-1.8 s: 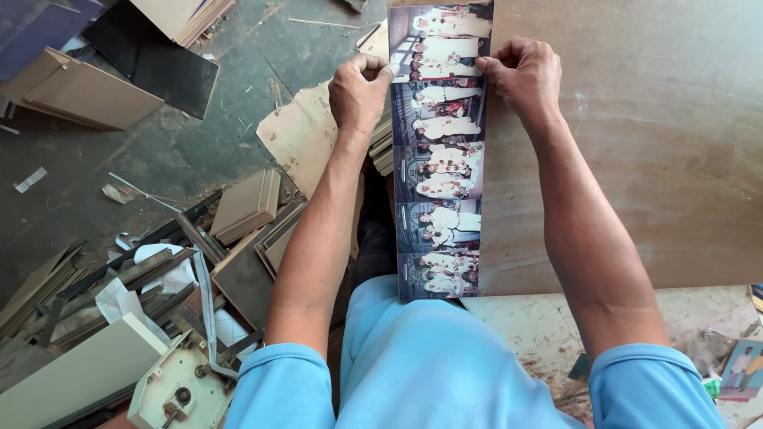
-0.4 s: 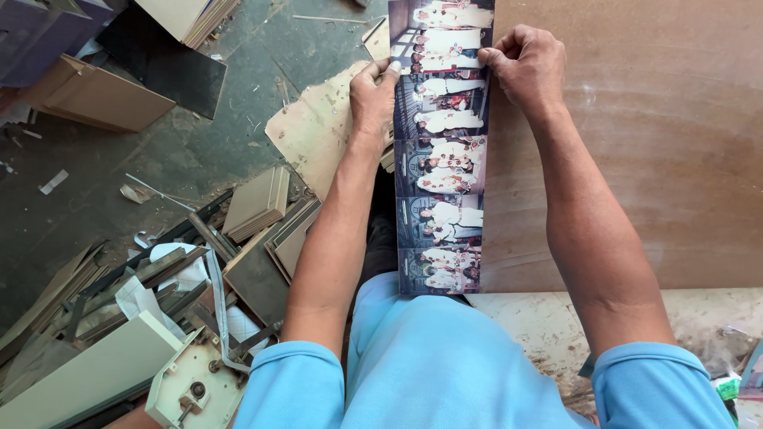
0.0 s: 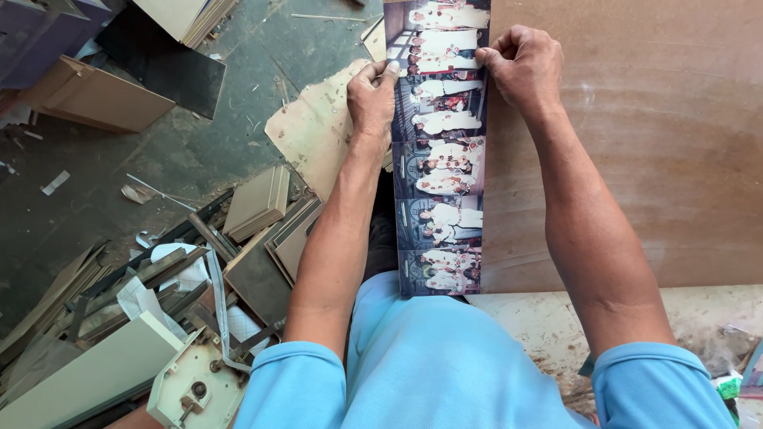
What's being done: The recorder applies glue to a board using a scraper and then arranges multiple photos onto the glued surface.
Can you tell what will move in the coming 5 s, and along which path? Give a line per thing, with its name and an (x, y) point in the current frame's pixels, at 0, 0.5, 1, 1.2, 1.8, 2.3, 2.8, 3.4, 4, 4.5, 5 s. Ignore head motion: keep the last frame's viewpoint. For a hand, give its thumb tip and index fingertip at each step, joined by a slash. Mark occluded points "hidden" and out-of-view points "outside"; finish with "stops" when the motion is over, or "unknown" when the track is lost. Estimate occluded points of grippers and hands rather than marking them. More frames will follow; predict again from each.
group photo of people in white: (436, 38) (439, 36) (439, 35) (439, 36) (439, 36) (440, 36) (438, 42) (438, 42) (438, 42) (436, 39) (460, 12)
left hand: (395, 64)/(396, 63) (396, 62)/(395, 67) (397, 60)/(398, 69) (397, 58)/(397, 71) (397, 59)/(397, 71) (397, 57)/(398, 71) (397, 67)/(399, 71) (396, 69)/(399, 67) (395, 72)/(395, 64) (395, 56)/(388, 48) (456, 4)/outside
right hand: (482, 51)/(495, 55) (484, 50)/(496, 56) (486, 50)/(497, 57) (486, 49)/(498, 57) (486, 50)/(497, 57) (486, 49)/(498, 58) (485, 52)/(497, 60) (486, 53)/(497, 61) (484, 53)/(496, 61) (482, 57)/(504, 68) (512, 65)/(529, 86)

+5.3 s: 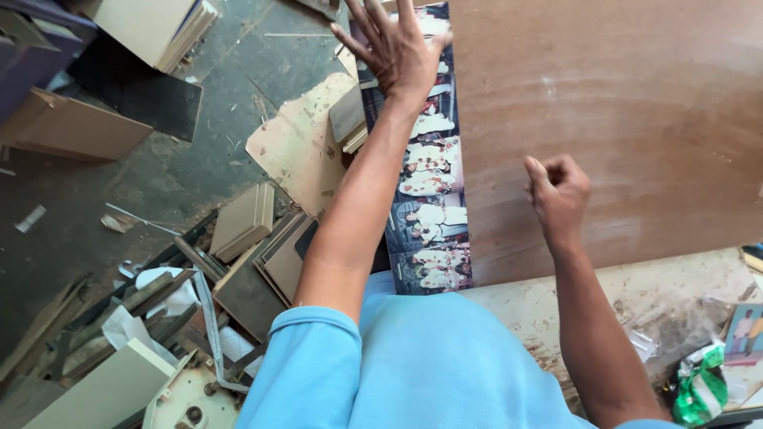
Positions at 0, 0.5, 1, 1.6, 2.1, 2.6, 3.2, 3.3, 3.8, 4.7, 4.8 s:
photo of garlanded couple: hidden outside (760, 215) (528, 255) (522, 257) stops
left hand: (450, 37)/outside (446, 112)/(435, 70) (391, 231)/(372, 215) (395, 219)/(373, 196) (461, 261)/(462, 237) (468, 264)/(472, 242) (473, 271)/(474, 241) (474, 273)/(474, 240) (472, 279)/(477, 237) (545, 297)/(556, 235) (546, 296)/(559, 234)
right hand: (532, 159)/(540, 175) outside/(744, 199) outside (562, 275)/(562, 274) (557, 277)/(557, 275) (552, 276)/(553, 275) (551, 274)/(552, 273) (550, 273)/(551, 274) (545, 266)/(550, 274) (553, 271)/(559, 285) (558, 273)/(559, 284)

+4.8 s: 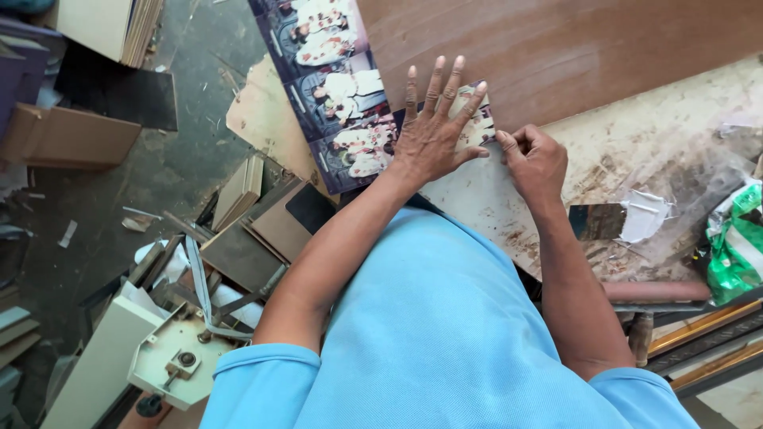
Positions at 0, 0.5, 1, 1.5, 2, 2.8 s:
left hand: (491, 160)/(485, 88) (487, 156)/(487, 86) (491, 153)/(492, 87) (488, 155)/(485, 84) (406, 151)/(401, 125) (400, 151)/(395, 132)
right hand: (499, 132)/(509, 147) (489, 134)/(491, 152) (490, 134)/(493, 150) (490, 135)/(491, 150) (490, 133)/(494, 151) (534, 120)/(532, 129)

